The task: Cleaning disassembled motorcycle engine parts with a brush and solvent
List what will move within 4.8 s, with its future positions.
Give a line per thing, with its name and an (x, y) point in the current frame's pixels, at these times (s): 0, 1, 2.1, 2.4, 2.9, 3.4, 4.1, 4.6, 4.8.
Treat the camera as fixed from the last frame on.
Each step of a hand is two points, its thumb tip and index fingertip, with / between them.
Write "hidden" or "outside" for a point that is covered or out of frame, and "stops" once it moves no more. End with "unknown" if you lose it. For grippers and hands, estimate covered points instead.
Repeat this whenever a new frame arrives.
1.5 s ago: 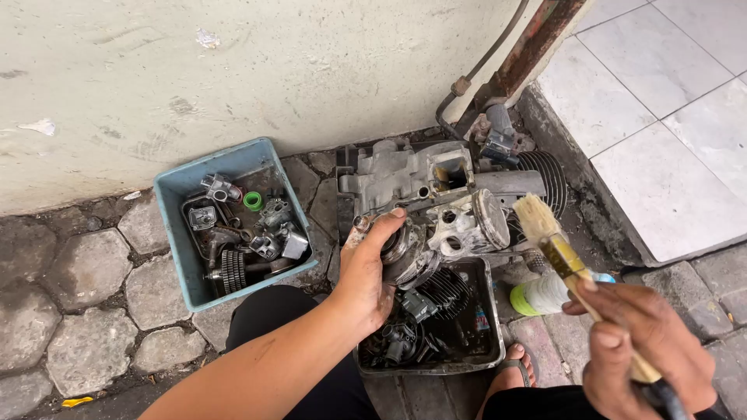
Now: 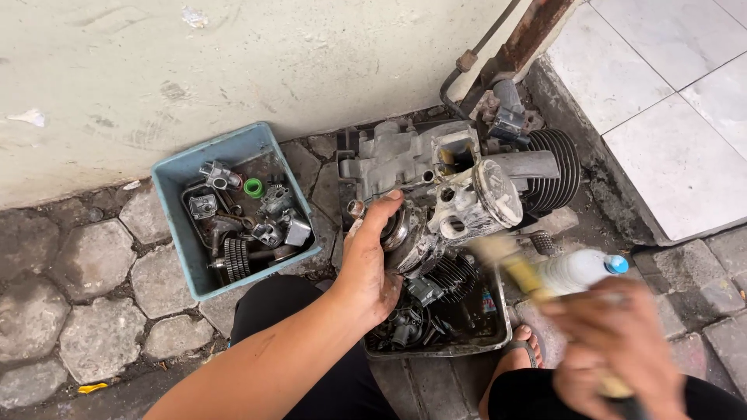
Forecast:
wooden-handled paintbrush: (549, 303) (562, 304) (564, 294) (559, 298) (502, 329) (547, 310) (503, 330) (552, 308) (496, 331)
crankshaft with attached piston: (427, 224) (428, 227) (428, 224) (427, 224) (427, 229) (428, 227) (432, 233) (439, 240) (433, 240)
left hand: (401, 198)/(408, 200) (403, 204)/(407, 201) (401, 198)/(409, 201) (401, 199)/(405, 199) (403, 205)/(407, 211) (409, 203)/(414, 208) (415, 205)/(389, 202) (428, 213)/(399, 208) (427, 215)/(401, 209)
right hand: (580, 336)/(555, 325) (579, 351)/(571, 336) (599, 324)/(569, 317) (589, 316)/(560, 320) (507, 372)/(498, 352) (548, 350)/(535, 328) (508, 372)/(498, 359) (592, 346)/(568, 364) (503, 373)/(496, 355)

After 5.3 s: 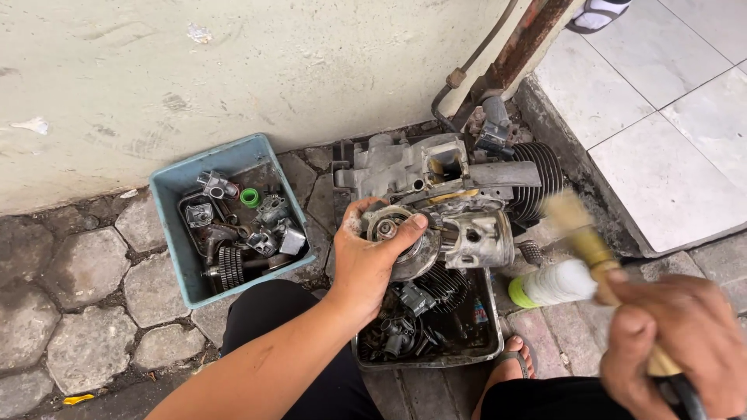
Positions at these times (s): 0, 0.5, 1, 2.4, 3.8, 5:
wooden-handled paintbrush: (613, 282) (558, 298) (526, 307) (475, 315) (477, 326) (487, 332)
crankshaft with attached piston: (425, 240) (443, 306) (420, 327) (444, 338) stops
left hand: (418, 219)/(389, 207) (457, 316)/(446, 259) (409, 355)/(430, 311) (424, 343)/(442, 340) (421, 345)/(437, 342) (422, 346)/(436, 343)
right hand: (629, 307)/(614, 286) (539, 298)/(544, 301) (509, 310)/(528, 323) (473, 305)/(474, 316) (470, 321)/(472, 330) (485, 317)/(484, 325)

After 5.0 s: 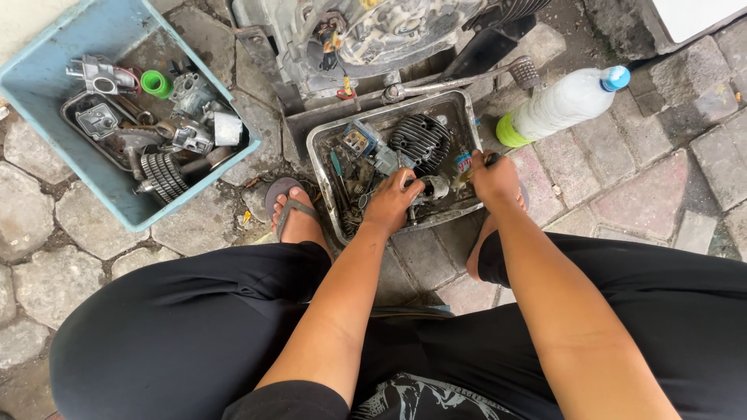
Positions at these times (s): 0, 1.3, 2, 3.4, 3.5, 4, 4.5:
wooden-handled paintbrush: (473, 171) (435, 170) (433, 217) (463, 171) (462, 168) (466, 167) (458, 155)
right hand: (469, 155)/(469, 164) (424, 166)/(434, 172) (424, 231)/(431, 229) (470, 151)/(466, 164) (459, 153)/(461, 159) (460, 156)/(463, 165) (451, 143)/(455, 155)

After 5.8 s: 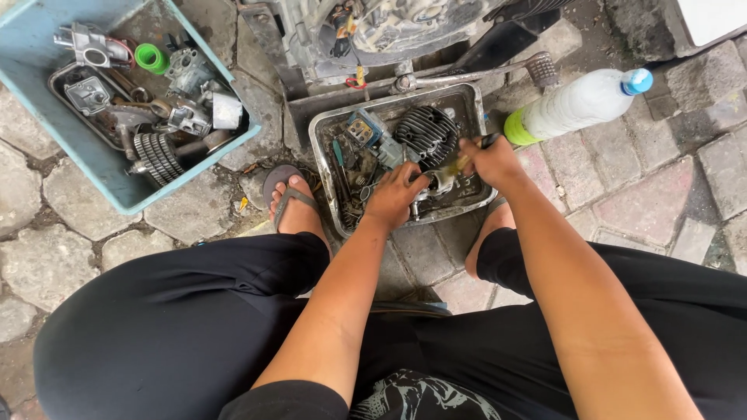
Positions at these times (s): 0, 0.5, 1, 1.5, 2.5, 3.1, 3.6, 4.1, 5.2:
wooden-handled paintbrush: (466, 159) (467, 154) (467, 159) (465, 154) (458, 155) (466, 158) (469, 156) (468, 158) (471, 176)
right hand: (459, 143)/(461, 158) (467, 137)/(461, 150) (467, 142)/(463, 155) (463, 137)/(462, 152) (454, 144)/(454, 152) (464, 143)/(462, 158) (472, 137)/(464, 151) (467, 140)/(463, 154) (463, 166)/(465, 177)

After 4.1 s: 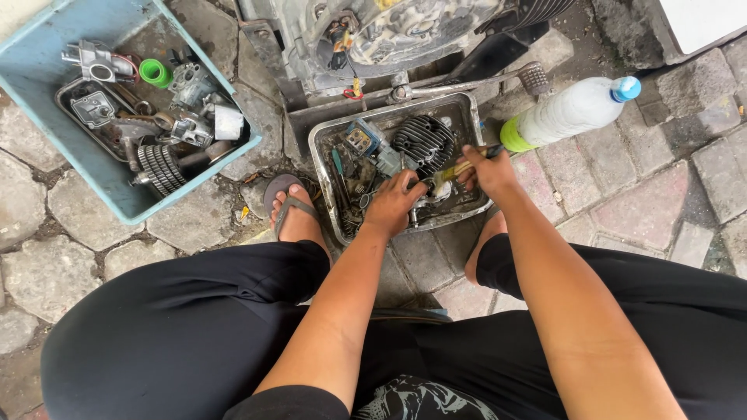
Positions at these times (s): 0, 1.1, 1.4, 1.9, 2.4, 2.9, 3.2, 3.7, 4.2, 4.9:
wooden-handled paintbrush: (465, 166) (469, 183) (470, 185) (475, 170) (465, 163) (459, 169) (451, 164) (448, 167) (461, 169) (457, 168)
right hand: (463, 148)/(460, 161) (460, 174)/(463, 184) (463, 171)/(458, 181) (480, 155)/(473, 168) (472, 147)/(460, 158) (461, 153)/(456, 166) (447, 147)/(450, 159) (441, 153)/(447, 158) (464, 155)/(458, 167) (452, 156)/(454, 169)

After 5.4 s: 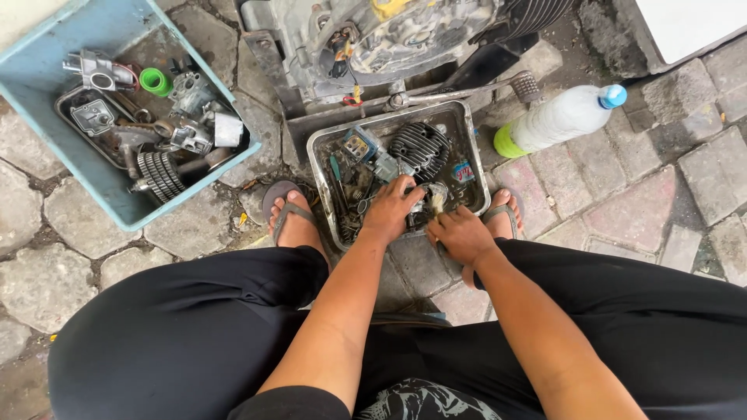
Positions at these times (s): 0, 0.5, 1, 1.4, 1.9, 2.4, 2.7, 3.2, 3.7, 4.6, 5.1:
wooden-handled paintbrush: (441, 222) (435, 221) (471, 199) (472, 199) (473, 197) (505, 178) (524, 152) (675, 87) outside (628, 118) (640, 118)
crankshaft with attached piston: (418, 198) (418, 198) (419, 195) (420, 195) (421, 197) (426, 194) (443, 183) (406, 204) (394, 46) (376, 64) (376, 70)
left hand: (402, 209)/(417, 202) (405, 209)/(417, 203) (405, 211)/(418, 202) (405, 216)/(417, 201) (406, 211)/(423, 202) (416, 208)/(424, 197) (443, 199)/(426, 172) (411, 214)/(385, 172) (382, 67)/outside (373, 76)/(320, 7) (376, 79)/(319, 29)
right hand: (432, 233)/(437, 229) (429, 235)/(430, 232) (467, 189)/(473, 195) (469, 188)/(468, 201) (480, 185)/(473, 197) (521, 168)/(508, 176) (534, 138)/(522, 148) (637, 94)/(590, 112) outside (605, 122)/(597, 132) (625, 108)/(611, 125)

